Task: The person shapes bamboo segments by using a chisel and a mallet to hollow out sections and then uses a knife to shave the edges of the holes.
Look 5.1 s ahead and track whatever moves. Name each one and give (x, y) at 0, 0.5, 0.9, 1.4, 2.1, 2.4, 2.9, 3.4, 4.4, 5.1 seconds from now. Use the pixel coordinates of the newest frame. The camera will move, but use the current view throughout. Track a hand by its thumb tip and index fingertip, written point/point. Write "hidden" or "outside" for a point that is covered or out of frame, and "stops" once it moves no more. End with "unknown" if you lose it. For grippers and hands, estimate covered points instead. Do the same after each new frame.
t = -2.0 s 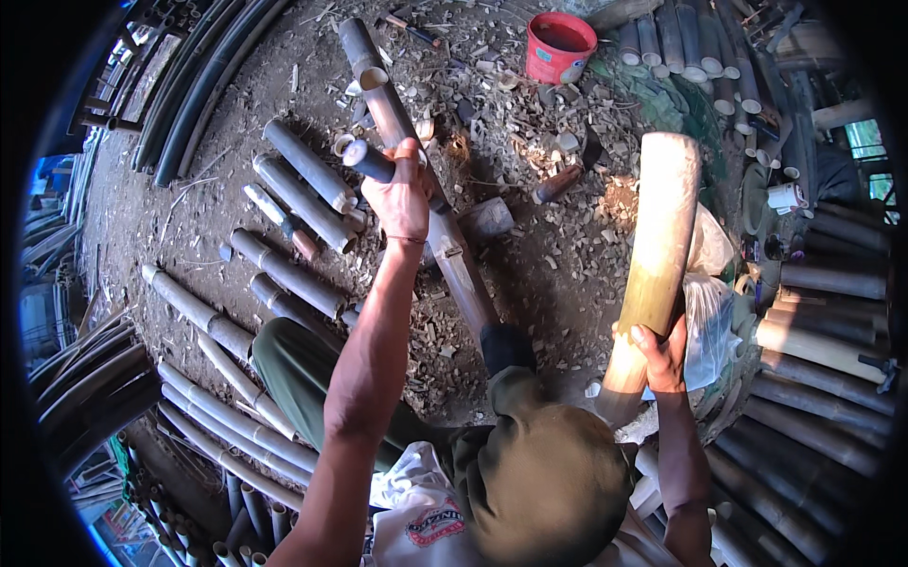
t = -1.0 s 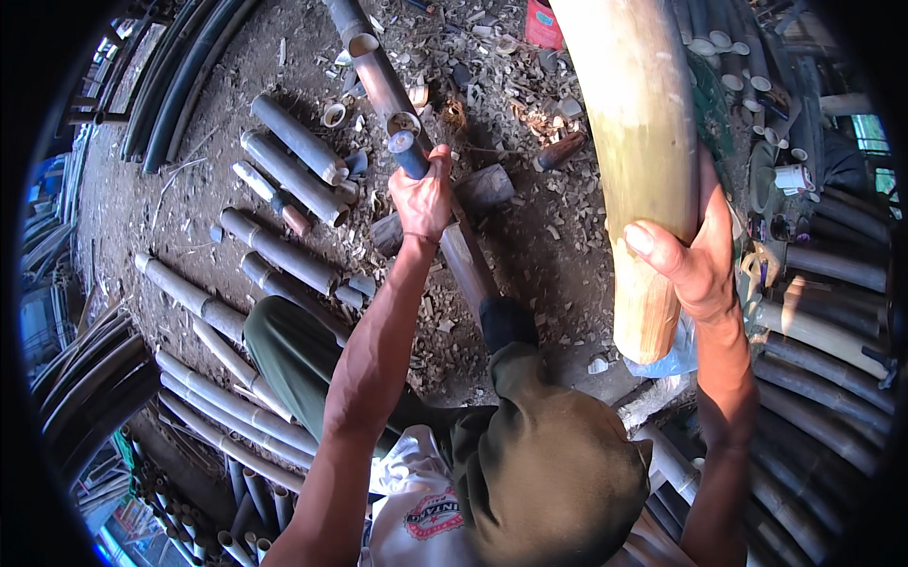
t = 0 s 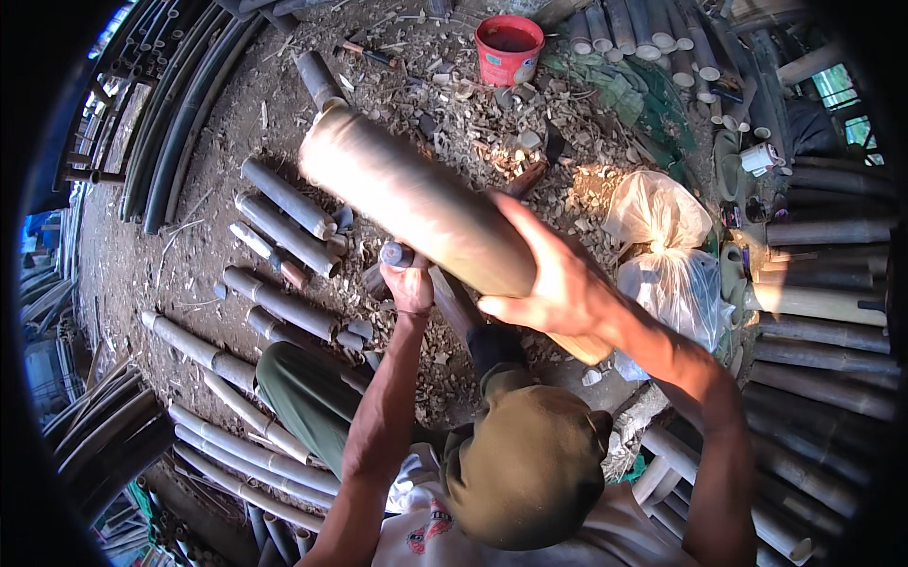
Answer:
wooden club mallet: (447, 227) (610, 296) (580, 253) (562, 204) (417, 242) (399, 254) (558, 285) (558, 350) (578, 201) (421, 232)
blue-handled chisel: (402, 262) (379, 236) (358, 232) (389, 250) (395, 254) (398, 256) (402, 259) (447, 283) (395, 240) (411, 249)
left hand: (424, 236)/(421, 233) (398, 206)/(395, 237) (373, 202)/(372, 227) (406, 220)/(406, 243) (409, 252)/(408, 247) (403, 252)/(401, 254) (419, 235)/(416, 257) (470, 218)/(461, 243) (423, 223)/(415, 244) (440, 243)/(434, 219)
right hand: (492, 302)/(498, 194) (605, 349)/(633, 298) (573, 326)/(600, 260) (565, 297)/(593, 175) (465, 274)/(404, 185) (448, 294)/(391, 202) (566, 340)/(593, 283) (560, 394)/(588, 348) (580, 304)/(591, 216) (471, 300)/(453, 183)

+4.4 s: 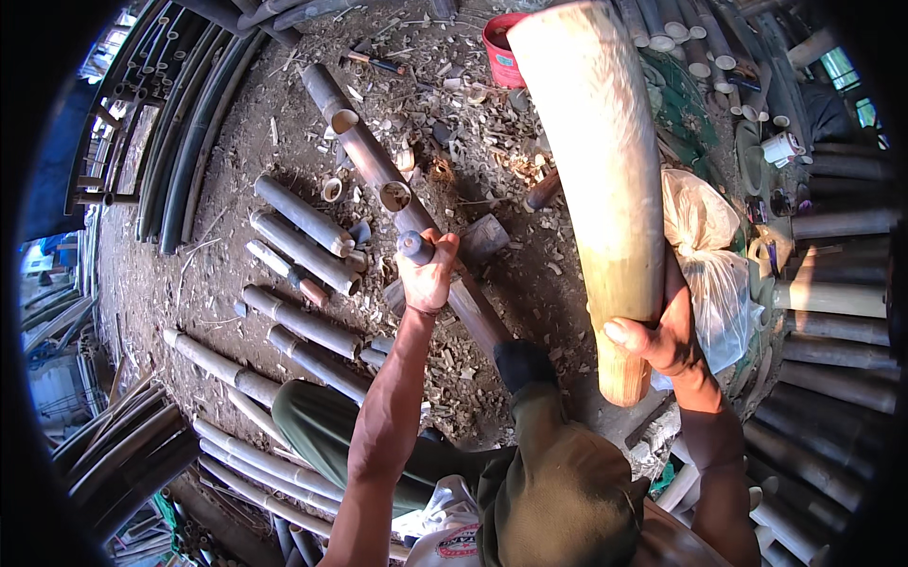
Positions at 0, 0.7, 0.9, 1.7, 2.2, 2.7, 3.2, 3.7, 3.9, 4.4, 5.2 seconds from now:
wooden club mallet: (613, 213) (447, 254) (463, 174) (510, 329) (368, 301) (320, 339) (407, 297) (534, 310) (511, 295) (455, 237) (407, 254)
blue-handled chisel: (421, 255) (439, 263) (443, 265) (487, 321) (475, 312) (476, 286) (449, 258) (483, 357) (463, 349) (499, 296) (494, 280)
left hand: (450, 236)/(443, 259) (469, 255)/(462, 229) (462, 248)/(452, 230) (536, 326)/(517, 330) (528, 315)/(511, 317) (521, 276)/(506, 276) (473, 229)/(473, 246) (503, 379)/(497, 364) (507, 363)/(496, 348) (545, 315)/(535, 299) (530, 284)/(516, 269)
right hand: (618, 327)/(626, 228) (502, 324)/(479, 199) (545, 332)/(574, 173) (603, 401)/(625, 355) (608, 384)/(630, 323) (589, 387)/(608, 302) (606, 372)/(630, 304) (598, 378)/(624, 333) (584, 370)/(607, 319) (645, 346)/(654, 278) (610, 362)/(630, 301)

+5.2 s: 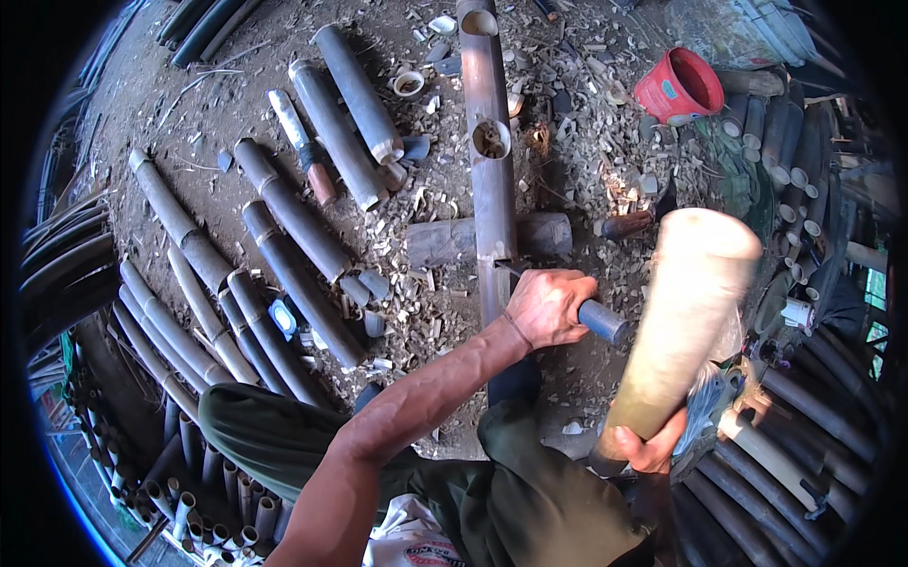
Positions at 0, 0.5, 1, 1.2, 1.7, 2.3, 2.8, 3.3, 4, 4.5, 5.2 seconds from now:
wooden club mallet: (674, 340) (670, 392) (611, 381) stops
blue-handled chisel: (567, 302) (557, 300) (527, 352) (419, 330) (404, 332) stops
long bamboo pole with holes: (494, 196) (494, 196) (494, 196) (494, 196) (495, 184) (488, 148) (486, 111) stops
long knife with wooden handle: (301, 146) (301, 146) (301, 146) (301, 146) (301, 146) (301, 146) (299, 131) (633, 95) (672, 200) (591, 251) (577, 259)
grey bamboo segment with trimmed ends: (336, 135) (336, 135) (336, 135) (336, 135) (336, 135) (336, 135) (336, 135) (336, 135) (346, 146) (366, 199) (348, 115)
dark bamboo segment: (302, 285) (302, 285) (302, 285) (302, 285) (302, 285) (302, 285) (302, 285) (302, 285) (302, 285) (302, 285) (287, 270)
left hand: (588, 319)/(585, 297) (581, 299)/(572, 286) (539, 389)/(542, 365) (422, 354)/(434, 339) (440, 266)/(443, 217) (451, 244)/(442, 206) (339, 166)/(324, 175) (513, 251)/(473, 188) (359, 205)/(379, 191) (363, 158)/(337, 177) (291, 251)/(294, 238)
right hand: (612, 427)/(655, 383) (600, 432)/(626, 376) (578, 429)/(613, 413) (581, 469)/(612, 455) (572, 477)/(600, 464) (566, 461)/(589, 444) (566, 398)/(579, 378) (603, 137)/(582, 139) (679, 246)/(663, 221) (596, 283)/(596, 276) (572, 299)/(589, 274)

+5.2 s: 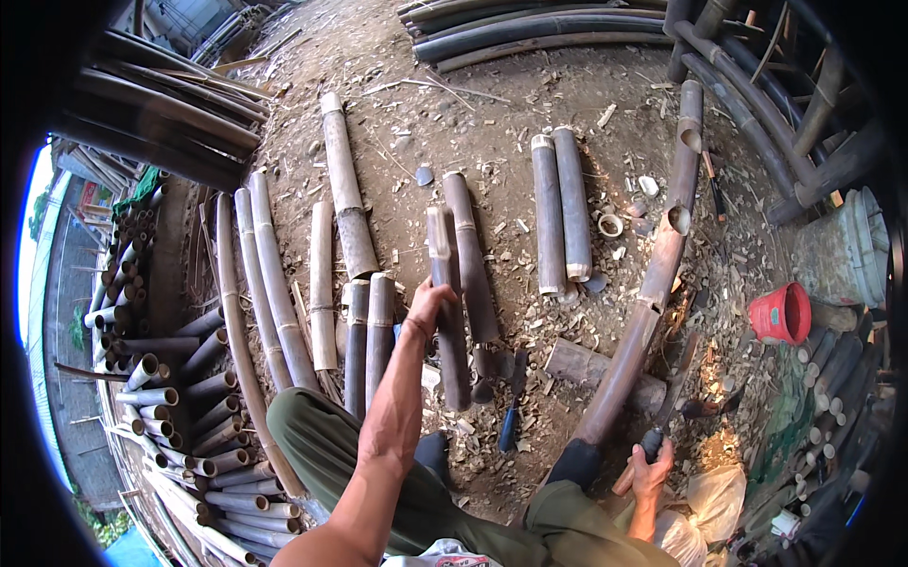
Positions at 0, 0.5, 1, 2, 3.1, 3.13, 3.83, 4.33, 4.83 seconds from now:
long knife with wooden handle: (661, 418) (663, 423) (659, 426) (663, 417) (725, 422) (724, 422) (693, 417) (677, 442) (711, 398)
dark bamboo segment: (447, 309) (501, 297) (453, 300) (436, 287) stops
dark bamboo segment: (471, 258) (471, 258) (471, 258) (504, 253) (603, 444) (601, 444) (600, 454) (593, 453) (498, 285)
left hand: (448, 293)/(452, 283) (486, 228)/(505, 245) (461, 253)/(434, 251) (513, 255)/(514, 243) (623, 498)/(613, 436) (621, 497)/(614, 435) (621, 502)/(618, 450) (612, 498)/(611, 445) (532, 271)/(493, 254)
right hand: (637, 446)/(656, 433) (635, 448)/(650, 438) (632, 452)/(645, 444) (633, 442)/(652, 430) (677, 464)/(682, 448) (677, 463)/(681, 449) (690, 438)/(696, 429) (673, 459)/(679, 452) (671, 449)/(712, 409)

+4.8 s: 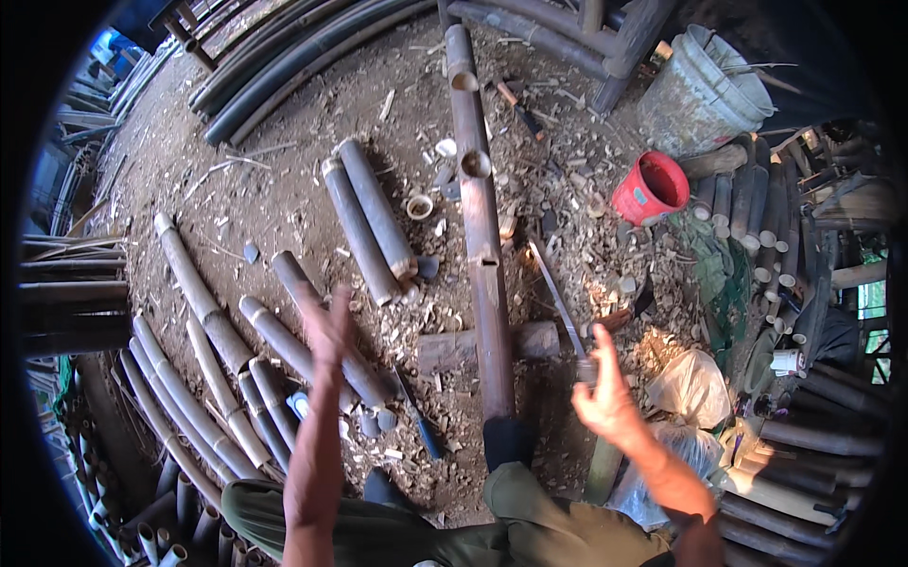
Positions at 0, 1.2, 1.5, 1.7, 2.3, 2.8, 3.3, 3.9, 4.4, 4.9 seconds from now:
wooden club mallet: hidden (645, 356) (618, 328) (559, 322) (529, 353) (524, 316) (547, 325) (594, 346) (578, 346) (552, 350)
long knife with wooden handle: (570, 329) (412, 349) (410, 351) (413, 352) (420, 358) (413, 346) (416, 341) (427, 407) stops
left hand: (348, 297)/(313, 300) (409, 355)/(373, 355) (408, 359)/(370, 360) (411, 361)/(379, 360) (409, 363)/(376, 362) (405, 362)/(368, 364) (415, 345)/(375, 333) (399, 416)/(388, 407) stops
right hand: (580, 386)/(600, 327) (655, 434)/(647, 383) (635, 414)/(634, 347) (565, 401)/(595, 324) (555, 389)/(566, 318) (564, 371)/(575, 309) (574, 389)/(599, 324) (607, 413)/(624, 346) (599, 414)/(614, 347) (587, 423)/(606, 344)

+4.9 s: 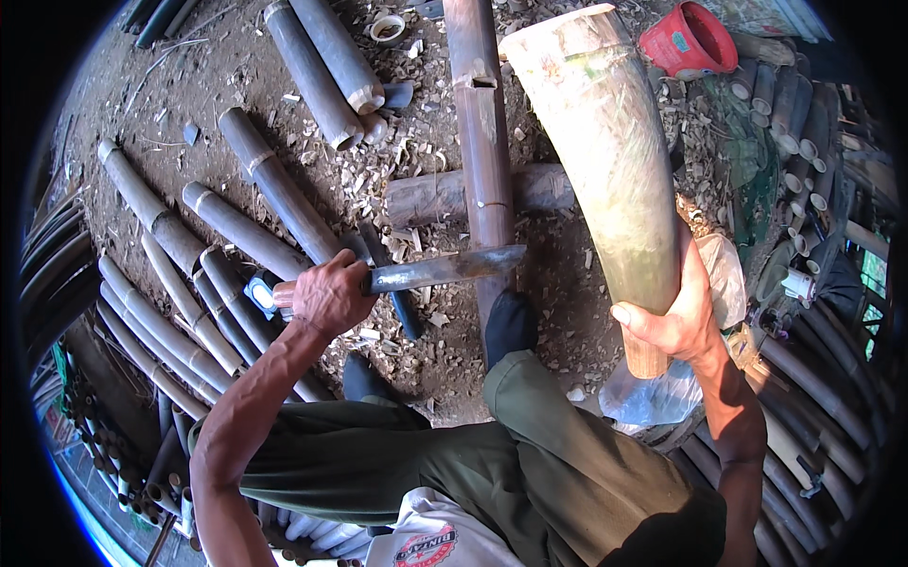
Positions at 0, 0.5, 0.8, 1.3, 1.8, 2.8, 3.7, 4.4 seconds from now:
wooden club mallet: (613, 191) (545, 306) (538, 400) (555, 309) (522, 424) (564, 384) (581, 172) (527, 174)
long knife with wooden handle: (402, 275) (403, 266) (404, 266) (407, 263) (406, 257) (413, 284) (394, 206) (400, 212)
left hand: (372, 292)/(357, 281) (370, 276)/(356, 272) (374, 275)/(359, 270) (373, 262)/(363, 256) (370, 269)/(362, 264) (396, 300)/(372, 273) (377, 217)/(330, 225) (379, 224)/(332, 232)
right hand: (623, 312)/(652, 202) (594, 298)/(556, 268) (578, 348)/(542, 338) (618, 330)/(578, 275) (581, 360)/(550, 334) (633, 376)/(610, 319) (597, 284)/(630, 188) (573, 256)/(602, 159)

